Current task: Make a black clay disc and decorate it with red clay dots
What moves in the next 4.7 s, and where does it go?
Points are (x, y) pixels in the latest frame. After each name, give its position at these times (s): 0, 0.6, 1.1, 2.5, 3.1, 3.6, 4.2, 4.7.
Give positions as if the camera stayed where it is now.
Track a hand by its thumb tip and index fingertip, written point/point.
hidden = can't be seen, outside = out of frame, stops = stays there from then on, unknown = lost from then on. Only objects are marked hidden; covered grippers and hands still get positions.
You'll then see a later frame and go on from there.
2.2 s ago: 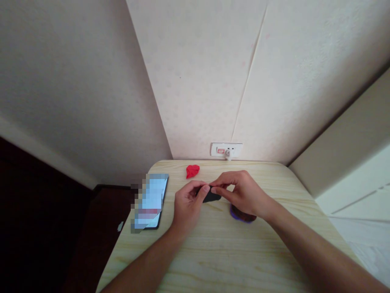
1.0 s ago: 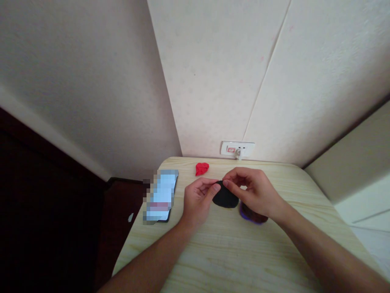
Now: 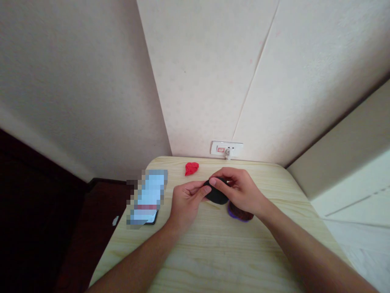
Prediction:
black clay disc: (216, 191) (215, 190) (214, 189) (203, 189) (218, 199) (218, 197) (213, 198) (216, 202)
left hand: (213, 187)/(212, 183) (207, 180)/(210, 188) (216, 188)/(217, 187) (199, 179)/(203, 183) (215, 184)/(215, 194) (217, 184)/(214, 197) (207, 189)/(210, 197) (210, 193)/(213, 199)
right hand: (210, 180)/(210, 186) (212, 174)/(214, 186) (214, 171)/(218, 191) (209, 186)/(217, 207) (231, 209)/(232, 224) (224, 214)/(229, 221) (230, 203)/(225, 220) (229, 205)/(227, 224)

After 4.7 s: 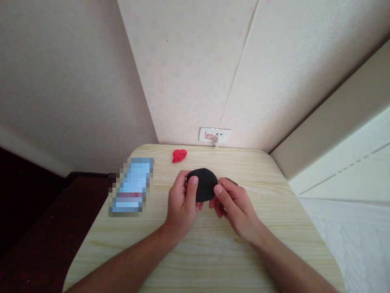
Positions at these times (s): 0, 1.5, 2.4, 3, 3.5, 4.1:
black clay disc: (202, 185) (207, 187) (196, 181) (197, 181) (190, 178) (201, 196)
left hand: (196, 175)/(200, 183) (209, 184)/(208, 185) (202, 180)/(203, 174) (203, 177)/(203, 176) (196, 171)/(201, 168) (212, 190)/(212, 198)
right hand: (215, 186)/(213, 205) (216, 185)/(216, 207) (191, 199)/(188, 170) (192, 203)/(187, 165) (194, 198)/(190, 161) (213, 211)/(203, 182)

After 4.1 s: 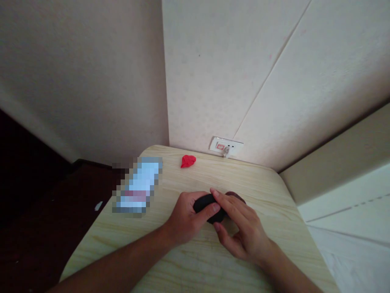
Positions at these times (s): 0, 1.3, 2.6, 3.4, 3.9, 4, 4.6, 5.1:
black clay disc: (210, 208) (212, 210) (216, 214) (214, 216) (213, 210) stops
left hand: (222, 204)/(220, 212) (219, 208)/(223, 207) (223, 208)/(223, 215) (225, 210)/(225, 218) (223, 204)/(220, 208) (222, 203)/(219, 208) (221, 204)/(220, 210) (216, 197)/(212, 209)
right hand: (219, 226)/(215, 195) (227, 215)/(223, 204) (226, 218)/(222, 200) (227, 218)/(219, 201) (226, 215)/(224, 195) (225, 215)/(220, 198) (223, 217)/(217, 197) (221, 215)/(215, 202)

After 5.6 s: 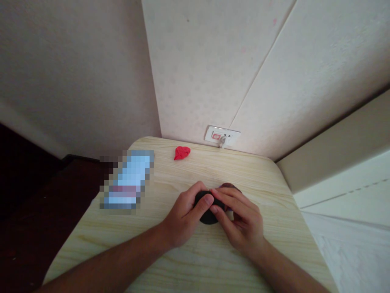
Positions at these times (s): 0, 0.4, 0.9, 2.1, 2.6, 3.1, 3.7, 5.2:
left hand: (214, 196)/(215, 202) (215, 194)/(218, 195) (215, 194)/(217, 197) (216, 196)/(218, 198) (216, 193)/(217, 191) (217, 195)/(215, 201) (216, 194)/(213, 200) (214, 192)/(214, 195)
right hand: (215, 209)/(212, 194) (217, 204)/(213, 188) (216, 203)/(214, 186) (211, 211)/(212, 187) (215, 205)/(218, 181) (210, 212)/(213, 186) (210, 209)/(213, 184) (208, 214)/(214, 183)

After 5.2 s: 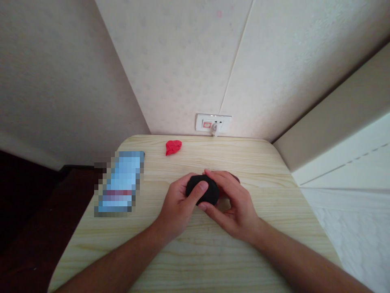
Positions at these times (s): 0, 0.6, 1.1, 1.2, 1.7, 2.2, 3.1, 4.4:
left hand: (207, 182)/(208, 186) (206, 181)/(208, 183) (209, 182)/(209, 185) (212, 185)/(210, 191) (211, 188)/(210, 195) (216, 192)/(214, 199) (213, 191)/(209, 196) (210, 186)/(210, 188)
right hand: (203, 206)/(205, 174) (209, 202)/(205, 175) (210, 203)/(206, 173) (210, 204)/(205, 174) (212, 203)/(203, 183) (215, 204)/(204, 182) (217, 203)/(204, 182) (213, 199)/(202, 177)

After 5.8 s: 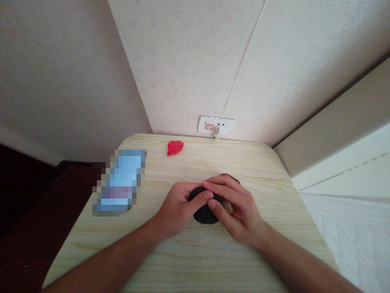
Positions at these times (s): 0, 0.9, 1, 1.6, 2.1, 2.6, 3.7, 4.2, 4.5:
black clay disc: (206, 205) (209, 203) (208, 205) (213, 213) (213, 205) (214, 206) (216, 197) (213, 205) (213, 206)
left hand: (215, 193)/(220, 199) (212, 188)/(221, 192) (213, 192)/(222, 195) (219, 197)/(224, 205) (217, 193)/(223, 200) (222, 207)/(225, 199) (220, 197)/(222, 199) stops
right hand: (212, 203)/(201, 186) (212, 202)/(204, 181) (211, 202)/(202, 185) (214, 206)/(205, 193) (215, 201)/(207, 183) (214, 201)/(206, 186) (219, 195)/(214, 170) (217, 203)/(205, 183) (215, 205)/(205, 184)

